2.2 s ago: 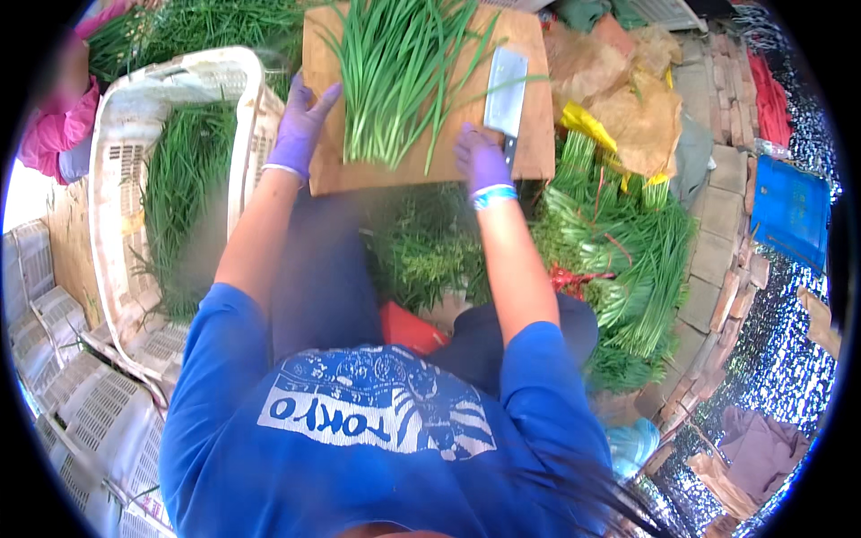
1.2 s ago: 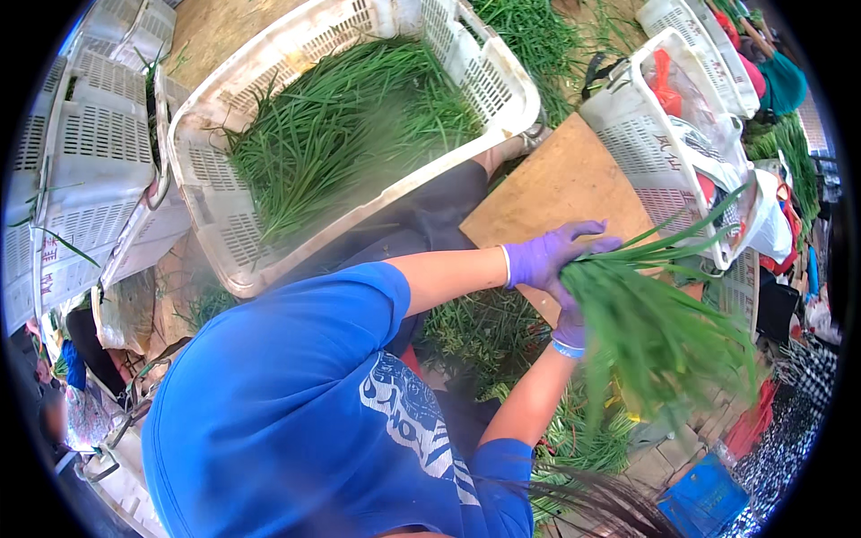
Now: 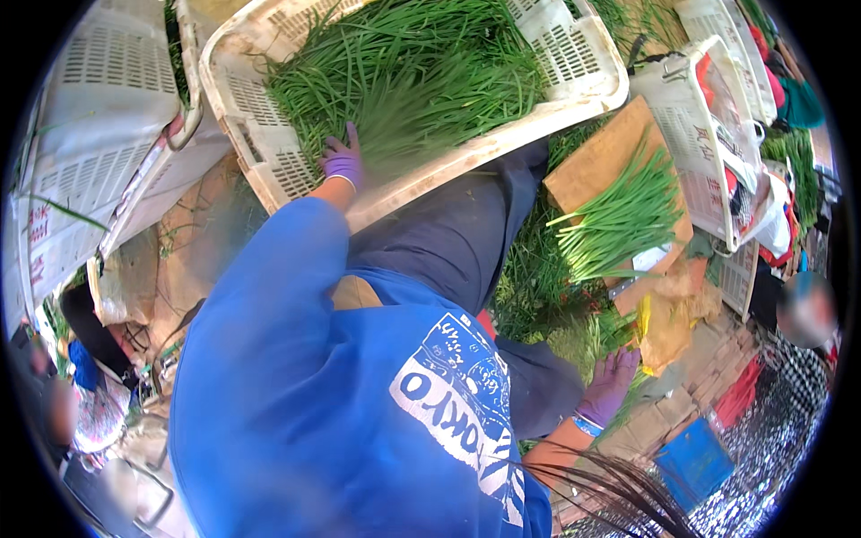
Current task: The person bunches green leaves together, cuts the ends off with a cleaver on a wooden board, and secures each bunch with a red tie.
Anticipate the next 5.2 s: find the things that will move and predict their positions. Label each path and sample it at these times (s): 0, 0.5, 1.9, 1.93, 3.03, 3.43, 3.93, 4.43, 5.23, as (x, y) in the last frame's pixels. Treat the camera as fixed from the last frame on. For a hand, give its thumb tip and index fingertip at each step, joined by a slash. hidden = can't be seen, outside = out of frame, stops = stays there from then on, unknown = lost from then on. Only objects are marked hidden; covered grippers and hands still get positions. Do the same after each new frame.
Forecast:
bunch of long green chives: hidden hidden (406, 109) (409, 108) (429, 107) (428, 114) (396, 89) (313, 84) (227, 101)
left hand: (369, 185)/(349, 126) (355, 173)/(350, 115) (378, 187)/(364, 134) (376, 189)/(362, 137) (380, 161)/(382, 164) (372, 192)/(372, 188) (403, 199)/(392, 178) (238, 175)/(324, 158) (211, 226)/(271, 176)
right hand: (631, 359)/(639, 350) (621, 381)/(637, 375) (593, 373)/(600, 361) (593, 373)/(599, 361) (587, 363)/(589, 344) (587, 348)/(586, 329) (580, 334)/(579, 310) (576, 336)/(570, 315) (421, 168)/(417, 177)

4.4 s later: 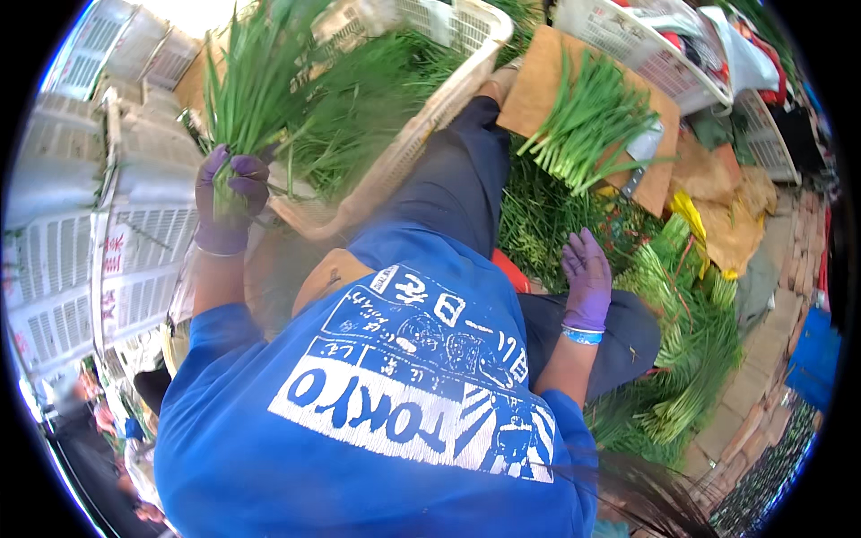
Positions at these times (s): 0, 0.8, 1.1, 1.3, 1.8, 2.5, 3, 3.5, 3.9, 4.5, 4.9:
bunch of long green chives: (253, 101) (228, 136) (150, 167) (158, 156) (570, 136) (622, 230) (568, 248) (633, 360) (601, 408) (555, 444) (550, 434)
left hand: (230, 150)/(275, 138) (230, 210)/(261, 172) (187, 241)/(196, 204) (191, 251)/(201, 207) (476, 260)/(488, 176) (589, 244)/(610, 233) (585, 243)/(599, 227) (597, 305)/(633, 301) (532, 224)/(549, 220) (572, 314)/(577, 299) (558, 273)/(570, 265)
right hand: (593, 243)/(583, 232) (371, 151)/(373, 160) (365, 132)/(372, 139) (330, 158)/(372, 150) (563, 204)/(537, 148) (562, 254)/(588, 226) (581, 226)/(572, 216) (645, 386)/(658, 383) (575, 463)/(587, 460) (518, 498)/(506, 475) (524, 503)/(508, 483)

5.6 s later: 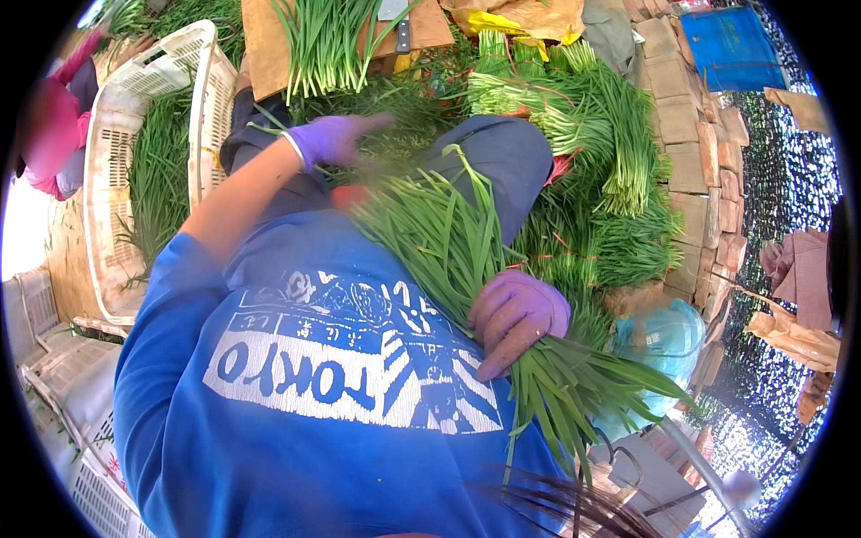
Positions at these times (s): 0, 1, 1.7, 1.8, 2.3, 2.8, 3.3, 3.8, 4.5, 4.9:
bunch of long green chives: (487, 289) (489, 289) (527, 294) (535, 289) (536, 286) (553, 21) (341, 22) outside outside outside
left hand: (370, 176)/(390, 120) (344, 165)/(340, 166) (348, 212)/(373, 187) (318, 162)/(324, 109) (386, 224)/(405, 218) (325, 202)/(336, 174) (281, 18)/(362, 8) (235, 129)/(313, 120) (448, 122)/(491, 24) (373, 151)/(401, 144)
right hand: (512, 377)/(491, 373) (511, 380)/(489, 373) (621, 376)/(613, 374) (642, 384)/(642, 393) (714, 332)/(700, 343) unknown

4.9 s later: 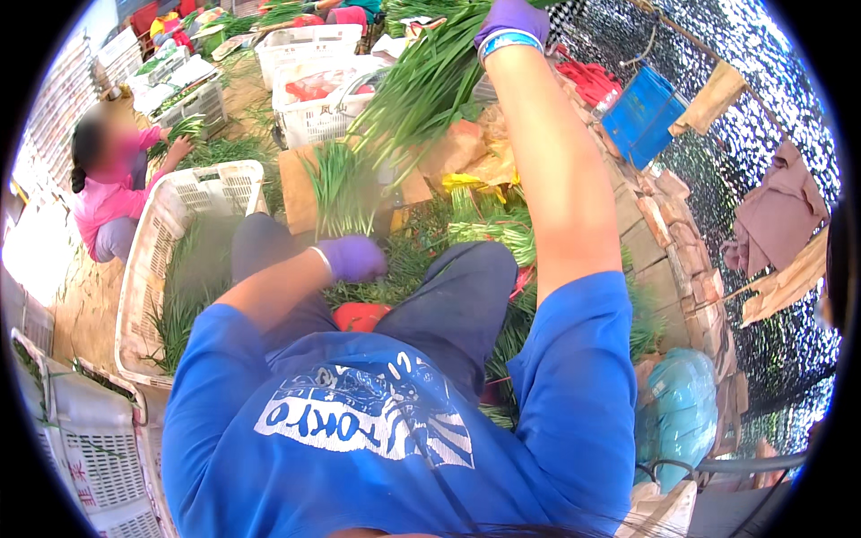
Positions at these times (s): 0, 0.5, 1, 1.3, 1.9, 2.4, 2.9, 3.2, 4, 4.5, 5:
bunch of long green chives: (433, 74) (385, 59) (403, 60) (446, 83) (457, 83) (423, 103) (512, 92) (546, 86) (492, 102) (481, 103) (439, 109)
left hand: (379, 273)/(398, 269) (397, 116)/(413, 87) (371, 124)/(393, 105) (416, 228)/(433, 217) (432, 172)/(369, 78) (363, 100)/(379, 70) (304, 199)/(356, 206) (354, 269)/(373, 198) (381, 189)/(393, 151) (398, 228)/(408, 181) (400, 167)/(413, 136)
right hand: outside/(515, 2) outside outside outside outside outside/(438, 4) (589, 28)/(575, 23) (590, 4)/(582, 6) outside outside (498, 22)/(482, 25)

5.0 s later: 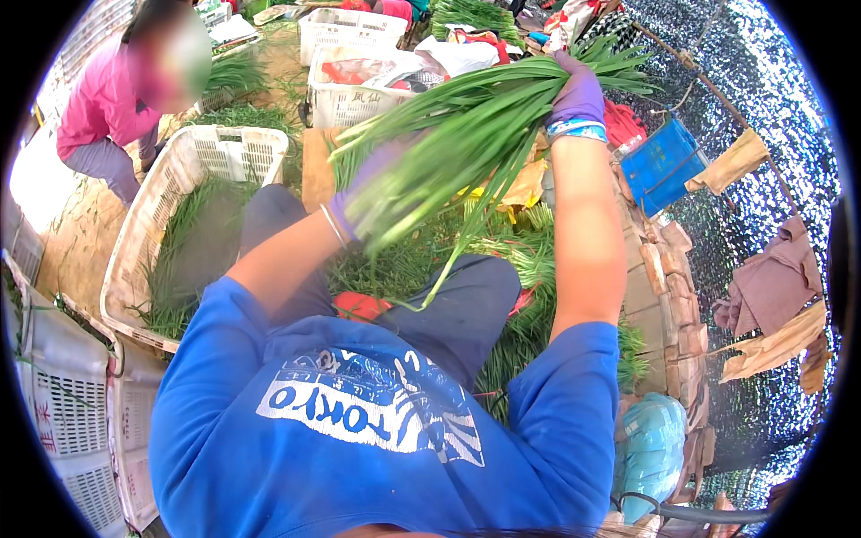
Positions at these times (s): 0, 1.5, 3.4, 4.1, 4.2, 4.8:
bunch of long green chives: (484, 121) (549, 134) (507, 130) (516, 137) (528, 136) (332, 148)
left hand: (440, 169)/(458, 142) (436, 232)/(437, 201) (437, 241)/(448, 220) (385, 247)/(395, 246) (378, 245)/(385, 216) (316, 105)/(333, 81)
right hand: (560, 51)/(543, 51) (644, 76)/(631, 65) (612, 67)/(597, 61) (620, 78)/(605, 68) (633, 78)/(620, 71) (449, 98)/(482, 54)

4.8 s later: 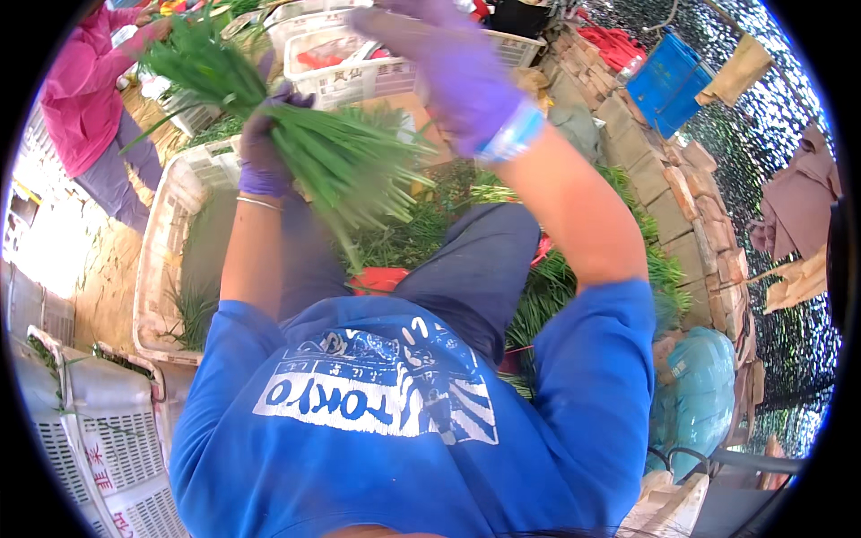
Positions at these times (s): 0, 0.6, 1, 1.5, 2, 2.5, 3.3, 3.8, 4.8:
bunch of long green chives: (303, 134) (273, 198) (276, 197) (252, 180) (280, 179) (233, 204) (225, 211) (268, 116) (422, 182)
left hand: (273, 99)/(286, 71) (205, 170)/(231, 144) (196, 172)/(218, 146) (195, 183)/(205, 165) (195, 169)/(214, 143) (165, 193)/(179, 169) (158, 193)/(175, 167) (313, 119)/(303, 115) (400, 301)/(377, 225)
right hand: (382, 50)/outside (359, 189)/(341, 185) (389, 196)/(376, 189) (507, 206)/(496, 200) (367, 205)/(363, 199) (325, 269)/(314, 194) (392, 180)/(393, 178) (345, 196)/(378, 118) (385, 257)/(383, 234)

